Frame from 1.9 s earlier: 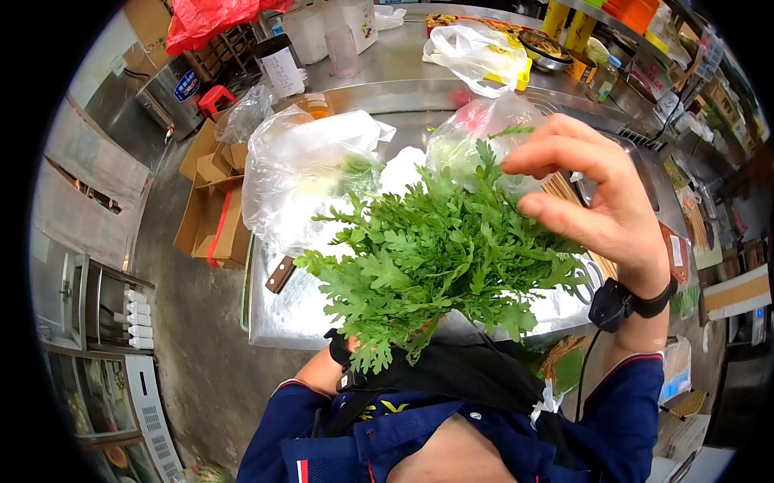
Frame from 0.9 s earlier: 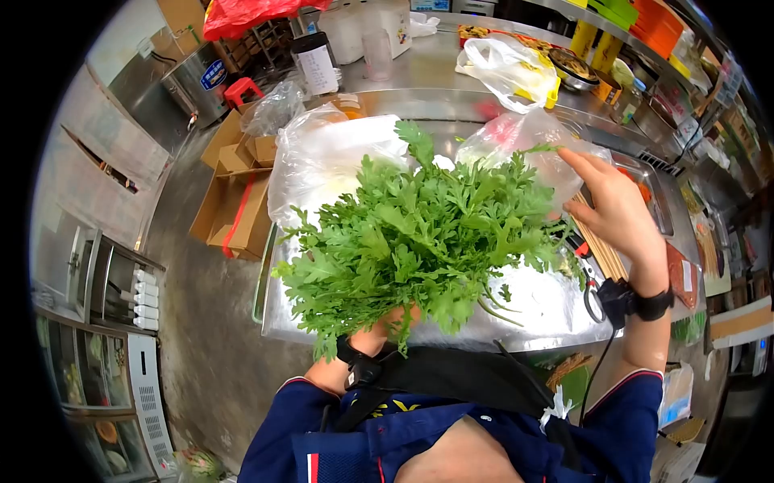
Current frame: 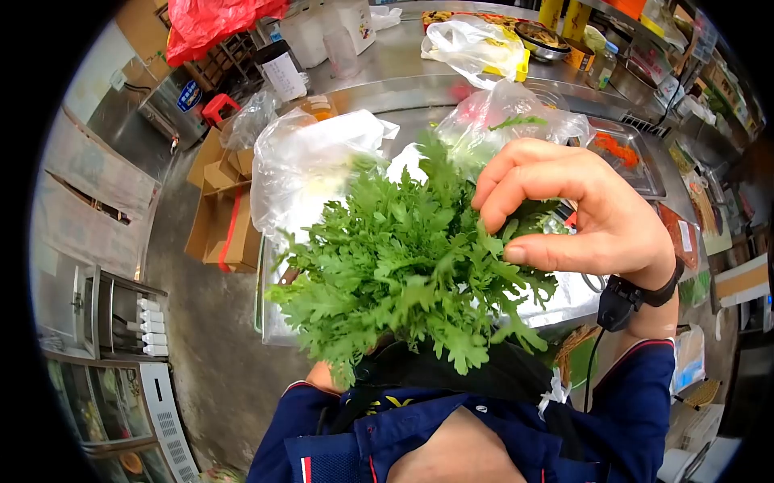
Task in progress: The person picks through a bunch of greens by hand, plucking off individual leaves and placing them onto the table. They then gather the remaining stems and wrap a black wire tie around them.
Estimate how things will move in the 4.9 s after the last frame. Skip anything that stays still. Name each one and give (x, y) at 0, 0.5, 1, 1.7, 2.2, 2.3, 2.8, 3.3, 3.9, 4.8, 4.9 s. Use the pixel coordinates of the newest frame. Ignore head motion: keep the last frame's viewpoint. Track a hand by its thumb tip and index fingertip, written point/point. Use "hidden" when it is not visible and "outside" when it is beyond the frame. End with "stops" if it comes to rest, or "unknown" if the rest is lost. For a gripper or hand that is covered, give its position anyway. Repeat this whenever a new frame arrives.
bunch of leafy greens: (411, 266) (408, 251) (404, 240) (395, 218) (393, 216) (393, 220) (413, 242) (420, 254) (400, 222) (377, 210) (392, 209)
right hand: (519, 256)/(504, 222) (514, 214)/(516, 194) (562, 125)/(550, 103) (506, 194)/(507, 161) (506, 184)/(517, 175) (526, 173)/(541, 164) (499, 242)/(493, 227) (466, 309)/(451, 294) (454, 183)/(442, 152) (448, 272)/(436, 247) (450, 250)/(435, 236)

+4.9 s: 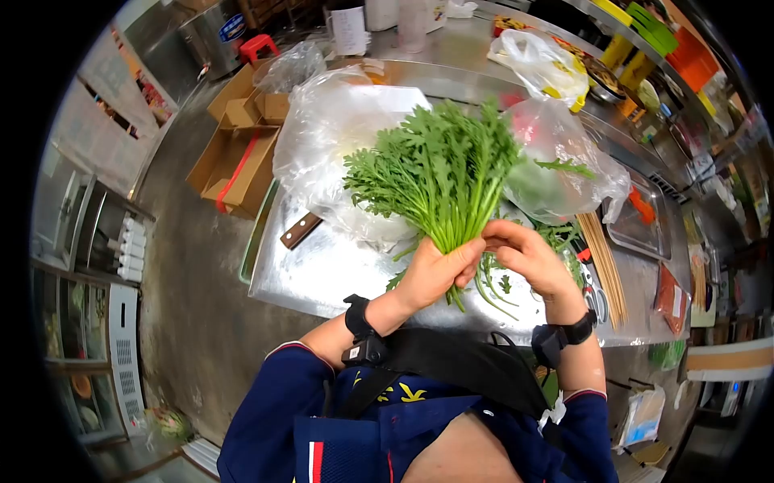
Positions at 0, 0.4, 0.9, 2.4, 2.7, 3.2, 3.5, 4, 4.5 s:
bunch of leafy greens: (445, 196) (494, 255) (495, 318) (387, 194) (394, 201) (439, 209) (431, 201) (440, 201) (441, 206)
left hand: (478, 239)/(477, 247) (480, 290)/(495, 272) (485, 284)/(498, 271) (391, 188)/(407, 207) (408, 197)/(421, 202) (473, 234)/(474, 230) (474, 240)/(467, 233) (470, 236)/(470, 235) (465, 232)/(469, 232)
right hand: (492, 253)/(475, 234) (482, 286)/(471, 241) (492, 282)/(475, 243) (502, 288)/(504, 284) (505, 281)/(506, 280) (482, 258)/(487, 254) (493, 240)/(495, 236) (486, 230)/(480, 237) (478, 227)/(473, 235)

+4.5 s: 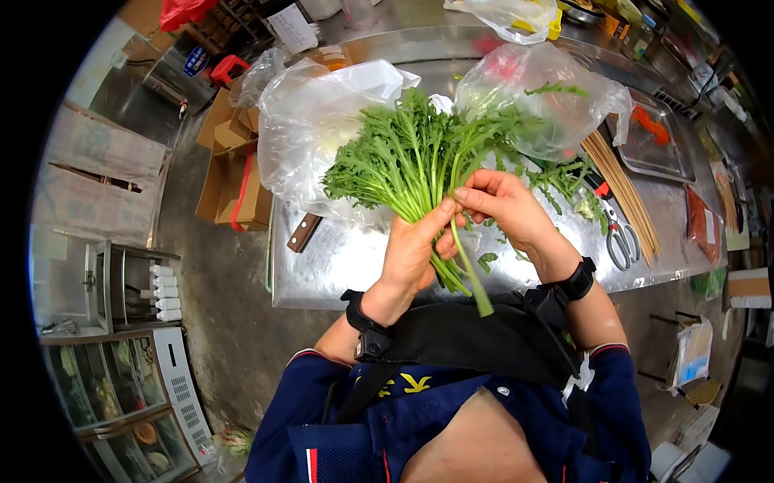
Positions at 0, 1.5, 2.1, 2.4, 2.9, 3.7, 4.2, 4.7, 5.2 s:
bunch of leafy greens: (415, 175) (405, 177) (393, 172) (372, 178) (380, 179) (377, 182) (407, 179) (403, 173) (398, 175)
left hand: (447, 197)/(453, 195) (450, 209)/(446, 205) (429, 200)/(437, 209) (408, 186)/(422, 187) (405, 187)/(420, 194) (394, 181)/(408, 189) (453, 196)/(454, 193) (459, 203)/(454, 195) (442, 193)/(446, 190)
right hand: (460, 188)/(459, 197) (461, 115)/(453, 114) (486, 140)/(483, 120) (467, 219)/(460, 202) (472, 238)/(458, 225) (535, 229)/(536, 228) (477, 206)/(477, 203) (460, 195)/(464, 193) (481, 166)/(467, 183)

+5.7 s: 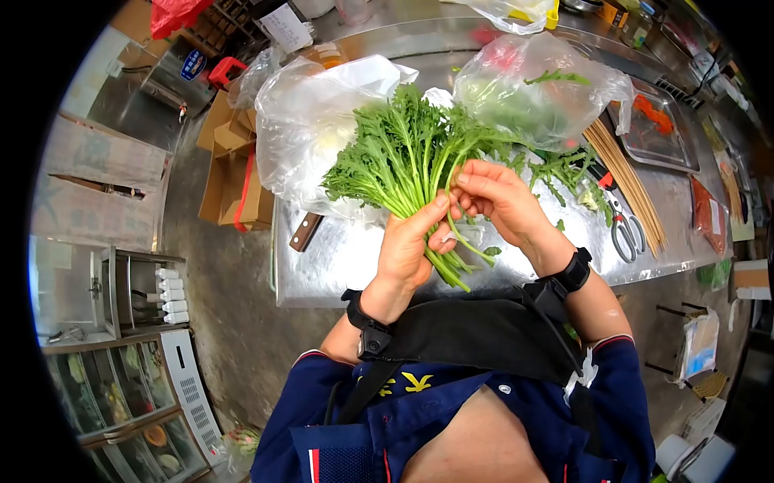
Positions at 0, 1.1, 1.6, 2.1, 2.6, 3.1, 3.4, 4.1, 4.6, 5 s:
bunch of leafy greens: (405, 173) (384, 174) (402, 177) (396, 171) (363, 175) (289, 206) (286, 205) (304, 193) (322, 177) (333, 175)
pile of loose green leaves: (520, 163) (520, 163) (520, 163) (520, 163) (520, 163) (520, 163) (520, 163) (463, 176) (467, 182) (483, 189)
left hand: (438, 195)/(447, 194) (418, 183)/(425, 180) (433, 186)/(453, 195) (430, 186)/(450, 190) (399, 181)/(417, 188) (295, 198)/(310, 203) (292, 202)/(309, 209) (308, 192)/(321, 197) (332, 177)/(345, 189) (340, 175)/(352, 184)
right hand: (467, 167)/(462, 180) (476, 214)/(469, 198) (473, 182)/(461, 167) (472, 221)/(465, 206) (458, 236)/(450, 226) (450, 203)/(450, 189) (435, 193)/(431, 178) (487, 168)/(483, 161) (477, 165)/(467, 138) (516, 192)/(504, 165)

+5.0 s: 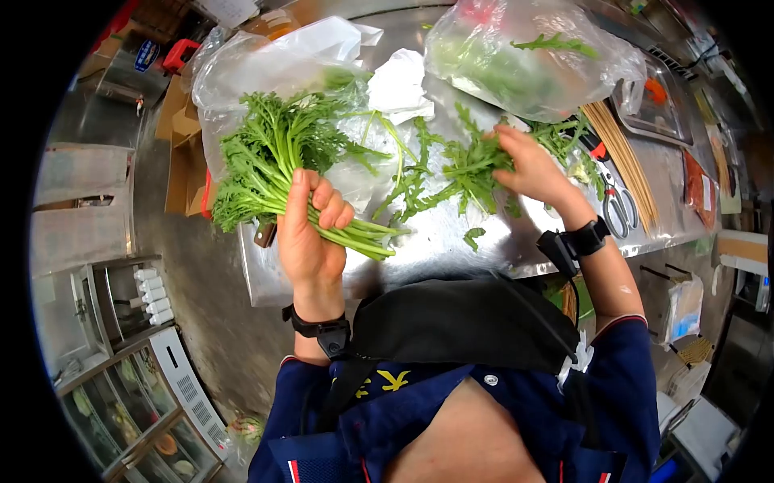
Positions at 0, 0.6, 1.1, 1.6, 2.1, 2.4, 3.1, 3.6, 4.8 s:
bunch of leafy greens: (284, 175) (297, 165) (293, 169) (292, 175) (313, 164) (308, 169) (299, 177) (236, 237) (217, 227)
pile of loose green leaves: (466, 169) (469, 178) (469, 178) (465, 179) (467, 179) (467, 179) (467, 179) (443, 182) (471, 176)
left hand: (292, 173)/(308, 183) (299, 173)/(317, 183) (297, 175)/(316, 186) (292, 181)/(312, 191) (305, 176)/(323, 188) unknown
right hand: (502, 167)/(488, 137) (554, 161)/(545, 135) (591, 141)/(588, 132) (534, 153)/(536, 138) (585, 138)/(583, 131) (575, 105)/(579, 103) (608, 191)/(611, 190) (451, 184)/(450, 141) (442, 152)/(443, 133)

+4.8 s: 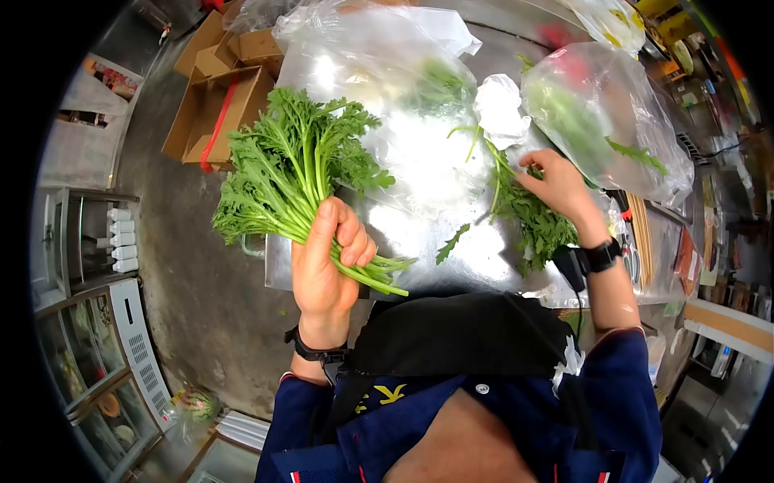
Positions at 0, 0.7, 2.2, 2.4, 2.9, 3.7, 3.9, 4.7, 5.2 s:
bunch of leafy greens: (302, 187) (376, 197) (524, 161) (535, 227) (369, 320) (384, 256) (400, 259) (399, 244) (411, 236)
large, nearly empty clear plastic bag: (393, 103) (393, 103) (393, 103) (393, 103) (393, 103) (408, 76) (412, 87) stops
crumpled white cloth: (501, 111) (501, 111) (501, 111) (501, 111) (501, 111) (512, 118) (520, 125) stops
left hand: (323, 202)/(341, 217) (419, 217)/(426, 235) (556, 316)/(557, 279) (557, 259)/(601, 206) (393, 324)/(380, 305) (417, 256)/(408, 247) (439, 253)/(425, 234) (419, 211)/(393, 219) (437, 222)/(417, 203)
right hand: (524, 183)/(528, 166) (512, 186)/(510, 174) (571, 211)/(581, 194) (577, 240)/(587, 221) (472, 296)/(451, 275) (513, 145)/(514, 113) (475, 260)/(458, 211) (466, 213)/(442, 192) (470, 211)/(447, 186)

